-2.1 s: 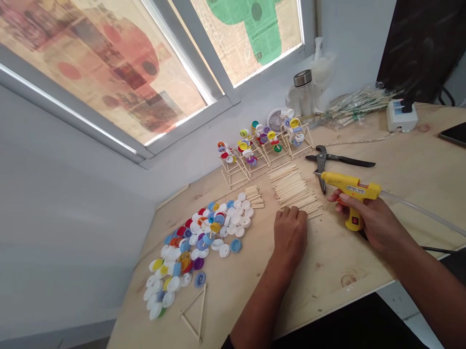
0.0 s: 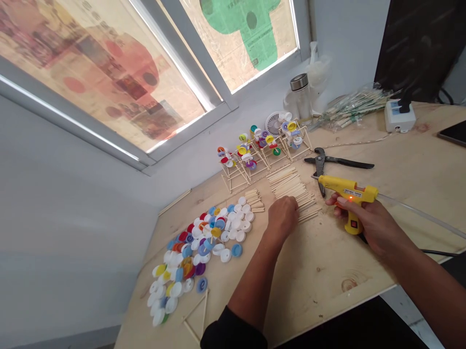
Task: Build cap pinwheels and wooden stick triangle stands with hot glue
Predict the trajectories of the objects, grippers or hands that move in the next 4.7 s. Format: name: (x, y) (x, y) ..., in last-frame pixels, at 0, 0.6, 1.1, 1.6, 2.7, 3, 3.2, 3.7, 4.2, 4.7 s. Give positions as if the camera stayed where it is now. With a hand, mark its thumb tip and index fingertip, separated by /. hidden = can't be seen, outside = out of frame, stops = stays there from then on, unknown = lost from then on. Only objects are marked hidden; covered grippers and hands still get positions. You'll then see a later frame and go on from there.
yellow hot glue gun: (351, 194) (350, 193) (350, 194) (350, 193) (346, 196) (328, 210) (302, 223) (286, 224) (287, 229) (289, 231)
thin wooden stick: hidden (268, 215) (262, 232) (268, 228) (275, 251) (273, 250) (271, 243) (261, 233) (261, 234) (262, 238)
thin wooden stick: hidden (271, 214) (265, 231) (271, 228) (277, 251) (275, 248) (272, 241) (263, 232) (263, 233) (264, 237)
left hand: (292, 213)/(297, 215) (274, 217)/(274, 214) (269, 237)/(271, 239) (272, 236)/(275, 238) (280, 257)/(279, 261) (281, 251)/(280, 256) (278, 242)/(277, 250) (264, 231)/(273, 229) stops
right hand: (336, 198)/(333, 198) (334, 201)/(334, 198) (333, 200)/(334, 197) (333, 201)/(335, 198) (328, 206)/(331, 202) (314, 223)/(315, 218) (290, 236)/(295, 230) (273, 235)/(280, 230) (276, 238)/(282, 233) (278, 241)/(285, 236)

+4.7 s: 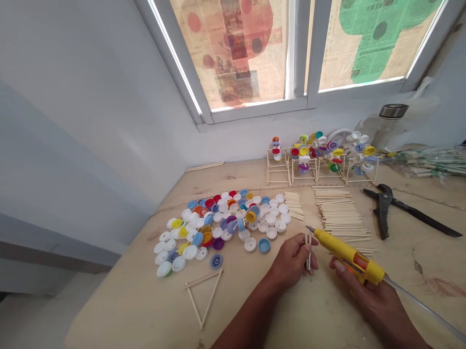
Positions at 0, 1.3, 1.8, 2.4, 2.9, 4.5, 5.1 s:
yellow hot glue gun: (349, 259) (349, 258) (349, 258) (350, 259) (349, 259) (441, 223) (407, 218)
right hand: (337, 263)/(336, 260) (336, 265)/(337, 257) (337, 266)/(334, 256) (338, 264)/(336, 258) (336, 265)/(335, 258) (439, 227)/(434, 225) (420, 226)/(409, 219)

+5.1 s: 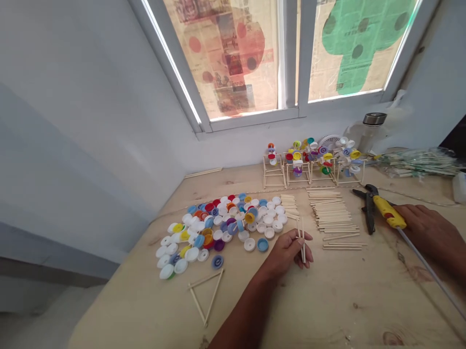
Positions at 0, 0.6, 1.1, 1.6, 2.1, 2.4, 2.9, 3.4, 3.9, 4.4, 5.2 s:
thin wooden stick: (300, 239) (302, 241) (308, 246) (304, 242) (305, 244) (305, 244) (305, 246) (305, 248) (305, 248) (302, 258) (299, 270)
thin wooden stick: (304, 238) (305, 239) (312, 245) (325, 230) (319, 233) (319, 234) (319, 236) (320, 237) (321, 238) (318, 253) (317, 266)
left hand: (307, 239)/(310, 242) (306, 239)/(313, 243) (316, 245)/(320, 253) (309, 240)/(315, 245) (310, 243)/(319, 245) (312, 243)/(319, 246) (311, 244)/(319, 246) (309, 245)/(318, 247) (308, 248)/(317, 247) (302, 265)/(304, 255) (293, 282)/(300, 276)
right hand: (401, 220)/(392, 215) (384, 228)/(378, 221) (310, 240)/(307, 241) (321, 231)/(322, 232) (317, 237)/(315, 237) (317, 239)/(315, 239) (315, 238)/(314, 239) (317, 238)/(317, 243) (317, 240)/(316, 244) (314, 253)/(313, 259) (334, 284)/(328, 283)

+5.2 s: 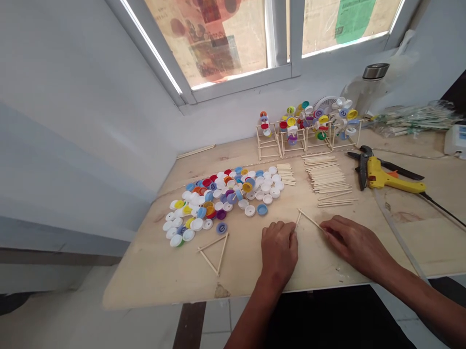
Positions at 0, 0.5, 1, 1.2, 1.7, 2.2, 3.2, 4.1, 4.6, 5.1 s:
left hand: (290, 236)/(297, 231) (295, 224)/(299, 211) (301, 225)/(302, 212) (302, 225)/(302, 213) (279, 235)/(287, 232) (284, 239)/(290, 243) stops
right hand: (327, 233)/(322, 233) (326, 235)/(317, 228) (326, 239)/(317, 230) (326, 239)/(317, 230) (336, 239)/(327, 232) (336, 238)/(327, 235) (334, 240)/(324, 235) (342, 192)/(343, 198) (343, 197)/(348, 203) (345, 196)/(349, 202)

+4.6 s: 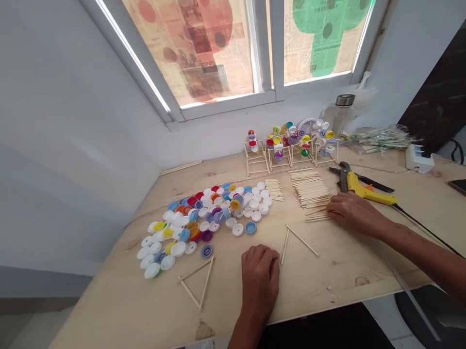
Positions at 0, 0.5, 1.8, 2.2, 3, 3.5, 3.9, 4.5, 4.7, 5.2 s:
thin wooden stick: hidden (320, 215) (293, 258) (293, 258) (300, 256) stops
right hand: (329, 211)/(333, 217) (331, 210)/(334, 215) (303, 251)/(312, 262) (303, 250)/(312, 261) (322, 249)/(325, 256) (319, 251)/(320, 255) stops

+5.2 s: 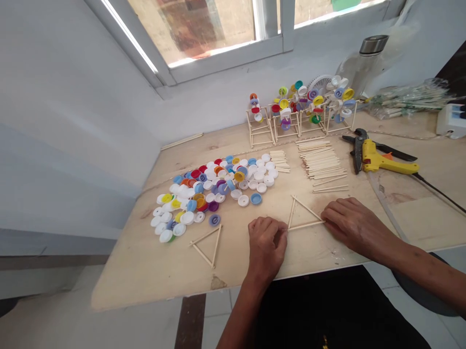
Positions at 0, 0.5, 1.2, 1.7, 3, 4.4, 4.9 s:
yellow hot glue gun: (378, 159) (378, 159) (378, 159) (378, 159) (376, 159) (385, 235) (375, 234)
left hand: (282, 233)/(288, 234) (282, 232)/(289, 232) (304, 227)/(306, 230) (303, 226)/(306, 230) (298, 222)/(303, 228) stops
right hand: (327, 218)/(328, 224) (333, 220)/(330, 223) (403, 174)/(398, 165) (396, 172)/(391, 162) (383, 166)/(379, 156) (383, 253)/(362, 246) (370, 248)/(369, 245)

